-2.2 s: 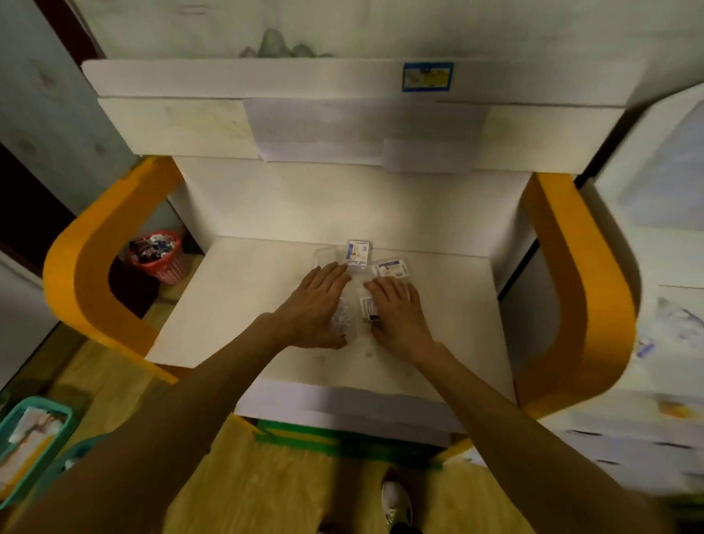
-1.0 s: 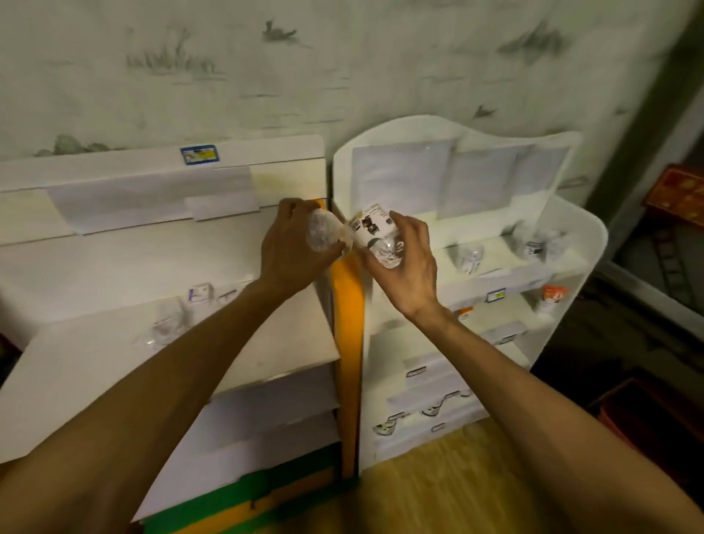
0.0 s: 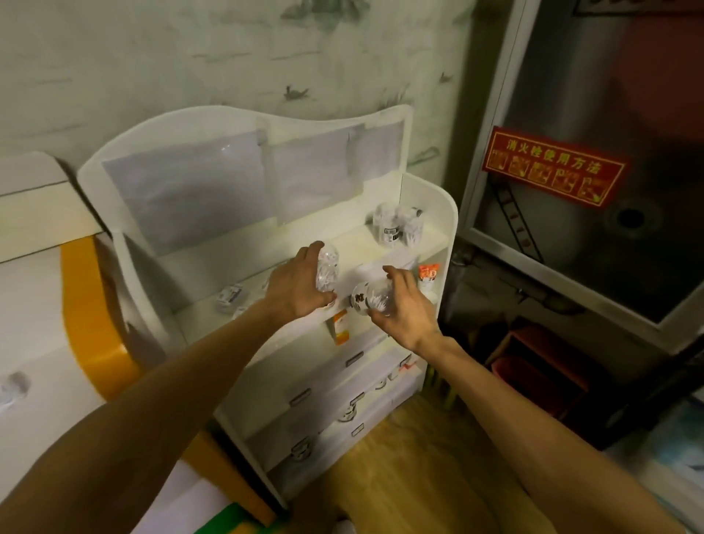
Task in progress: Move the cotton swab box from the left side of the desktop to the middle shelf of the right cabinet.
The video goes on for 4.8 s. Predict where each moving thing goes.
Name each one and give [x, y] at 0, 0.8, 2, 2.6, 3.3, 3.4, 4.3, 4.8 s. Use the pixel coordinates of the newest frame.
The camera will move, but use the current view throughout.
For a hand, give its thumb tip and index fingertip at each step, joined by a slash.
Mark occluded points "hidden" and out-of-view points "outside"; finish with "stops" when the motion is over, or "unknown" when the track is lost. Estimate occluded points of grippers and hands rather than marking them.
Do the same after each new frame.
round clear cotton swab tub: [372, 297] [351, 261] hidden [348, 255] stops
left hand: [338, 297]/[320, 247] [328, 279]/[306, 244] [275, 258]/[266, 244] outside outside outside outside outside
right hand: [368, 310]/[386, 267] [344, 268]/[354, 241] [312, 209]/[325, 193] outside outside outside outside outside

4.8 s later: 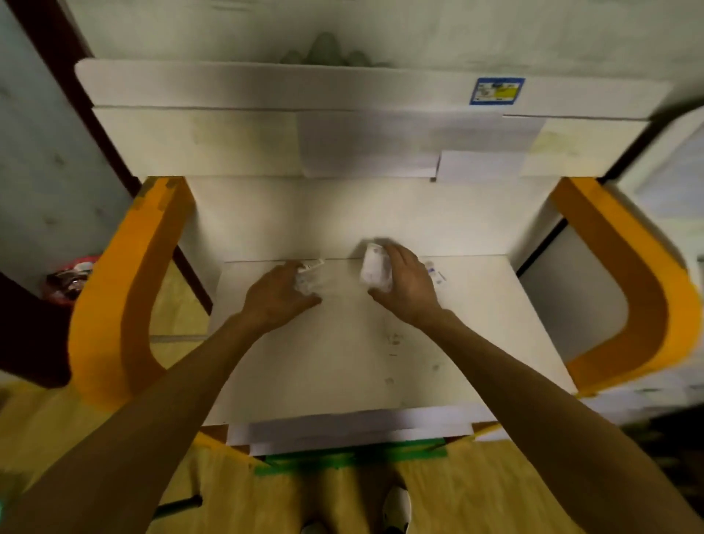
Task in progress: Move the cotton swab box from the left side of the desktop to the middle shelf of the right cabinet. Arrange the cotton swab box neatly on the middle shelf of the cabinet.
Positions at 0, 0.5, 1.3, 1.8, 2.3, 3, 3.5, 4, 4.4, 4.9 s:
round clear cotton swab tub: [308, 277] [466, 233] outside outside [686, 267] [694, 259] [701, 266] stops
flat clear cotton swab box: [376, 266] [540, 234] outside outside [686, 321] stops
left hand: [326, 294]/[307, 265] [490, 257]/[456, 208] outside outside/[700, 282] outside/[686, 251] outside outside outside outside [528, 309]/[499, 264]
right hand: [372, 292]/[389, 247] [531, 254]/[574, 208] outside outside outside outside outside outside outside [556, 286]/[553, 244]

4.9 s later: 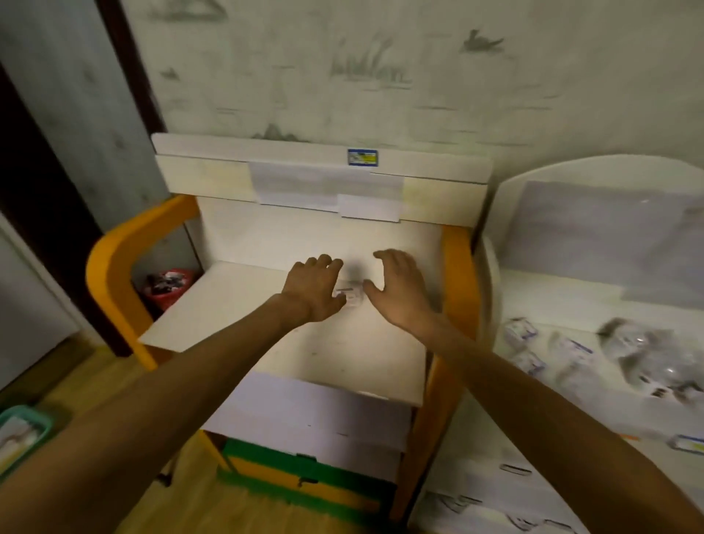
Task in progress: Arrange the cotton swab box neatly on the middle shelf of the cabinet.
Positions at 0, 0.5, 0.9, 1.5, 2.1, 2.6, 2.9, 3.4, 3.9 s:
flat clear cotton swab box: [325, 280] [325, 280] [325, 283] [316, 296] [332, 263] [470, 254] [579, 289] [572, 387] [572, 370]
flat clear cotton swab box: [350, 295] [350, 295] [339, 296] [342, 296] [364, 268] [528, 276] [700, 341] [632, 428] [613, 404]
left hand: [344, 295]/[337, 263] [307, 301]/[303, 280] [321, 296]/[328, 266] [317, 309]/[316, 280] [337, 272]/[333, 247] [480, 279]/[469, 229] [600, 322]/[581, 260] [583, 415]/[569, 362] [590, 393]/[567, 351]
right hand: [365, 281]/[376, 254] [331, 308]/[350, 287] [328, 304]/[346, 289] [330, 305]/[348, 287] [349, 265]/[379, 252] [497, 268]/[542, 255] [680, 338]/outside [622, 436]/[650, 421] [600, 409]/[620, 389]

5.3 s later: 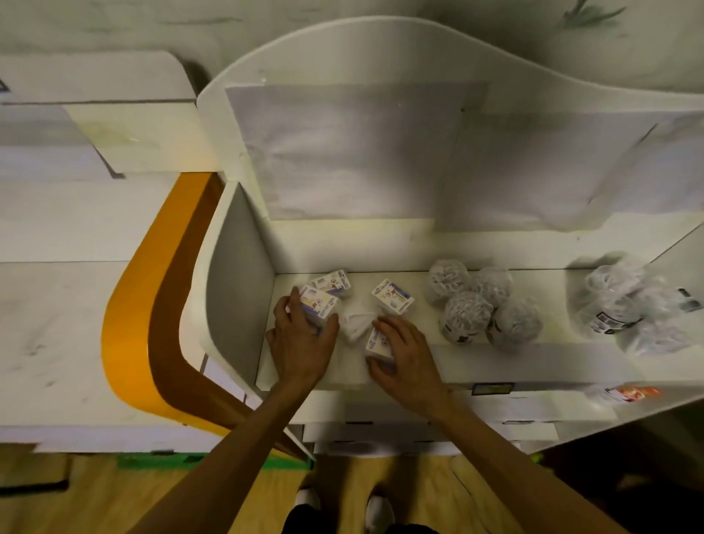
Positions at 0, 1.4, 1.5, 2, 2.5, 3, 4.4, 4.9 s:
flat clear cotton swab box: [356, 325] [356, 325] [356, 325] [356, 325] [356, 325] [356, 325] [356, 325] [341, 312]
flat clear cotton swab box: [317, 303] [309, 305] [305, 307] [299, 312] stops
flat clear cotton swab box: [381, 345] [379, 339] [379, 339] [377, 342] [378, 345] [373, 344] [353, 348] [360, 348]
flat clear cotton swab box: [310, 337] [310, 337] [310, 337] [310, 337] [319, 356] [320, 350] stops
left hand: [336, 314]/[296, 290] [335, 322]/[287, 297] [335, 323]/[288, 300] [333, 333]/[310, 324] [336, 368]/[324, 336] [338, 367]/[323, 327] [325, 332]/[309, 304] [326, 334]/[309, 302]
right hand: [368, 359]/[375, 321] [370, 362]/[379, 319] [370, 362]/[379, 319] [367, 362]/[381, 319] [379, 377]/[386, 336] [367, 374]/[377, 319] [351, 328]/[354, 296] [356, 317]/[348, 297]

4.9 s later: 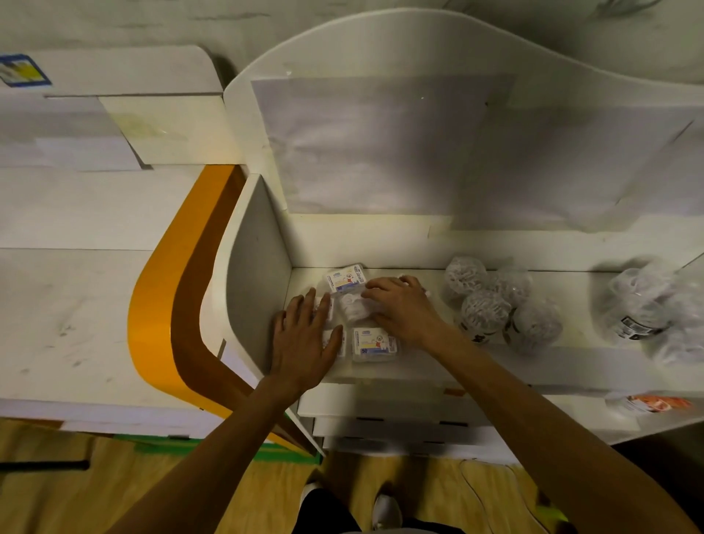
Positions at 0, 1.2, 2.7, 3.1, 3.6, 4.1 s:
flat clear cotton swab box: [356, 305] [362, 300] [361, 313] [364, 314] [352, 320] [351, 320]
flat clear cotton swab box: [374, 342] [374, 342] [368, 347] [365, 346] [353, 352] [350, 353]
flat clear cotton swab box: [330, 341] [329, 342] [331, 341] [329, 343] [317, 351] [315, 352]
left hand: [341, 327]/[325, 295] [341, 327]/[317, 291] [354, 336]/[321, 293] [344, 336]/[326, 298] [330, 339]/[322, 307] [335, 340]/[325, 308]
right hand: [370, 311]/[363, 291] [365, 308]/[372, 288] [368, 327]/[377, 306] [369, 332]/[375, 310] [353, 336]/[352, 313] [349, 338]/[350, 314]

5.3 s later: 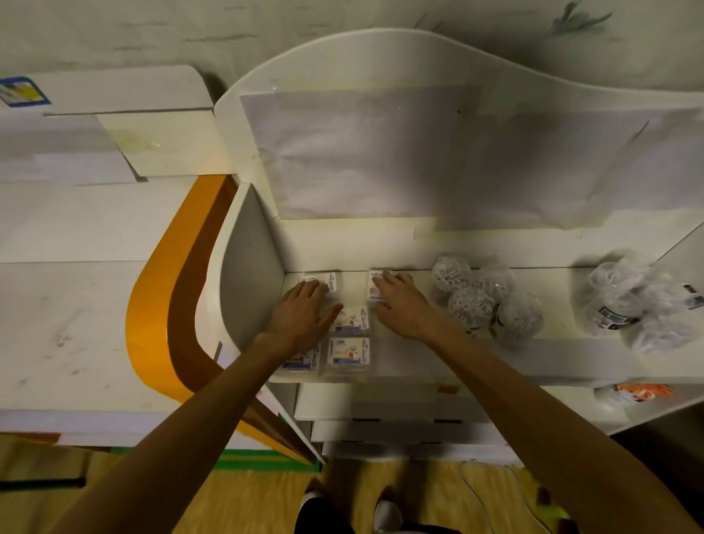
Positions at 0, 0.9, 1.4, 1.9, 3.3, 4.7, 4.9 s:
flat clear cotton swab box: [350, 319] [350, 319] [350, 319] [350, 319] [335, 322] stops
flat clear cotton swab box: [349, 352] [349, 352] [349, 352] [349, 352] [336, 353] stops
flat clear cotton swab box: [320, 284] [304, 292] [305, 292] [302, 293] [299, 296] stops
flat clear cotton swab box: [381, 286] [374, 284] [368, 286] [343, 297] stops
left hand: [339, 306]/[325, 283] [343, 333]/[315, 293] [343, 332]/[316, 292] [338, 325]/[310, 292] [312, 329]/[306, 301] [319, 323]/[308, 300] [313, 326]/[307, 300]
right hand: [379, 302]/[376, 281] [373, 296]/[377, 279] [366, 289]/[382, 273] [347, 308]/[361, 287] [334, 319]/[340, 294] [331, 322]/[334, 297] [331, 321]/[334, 298]

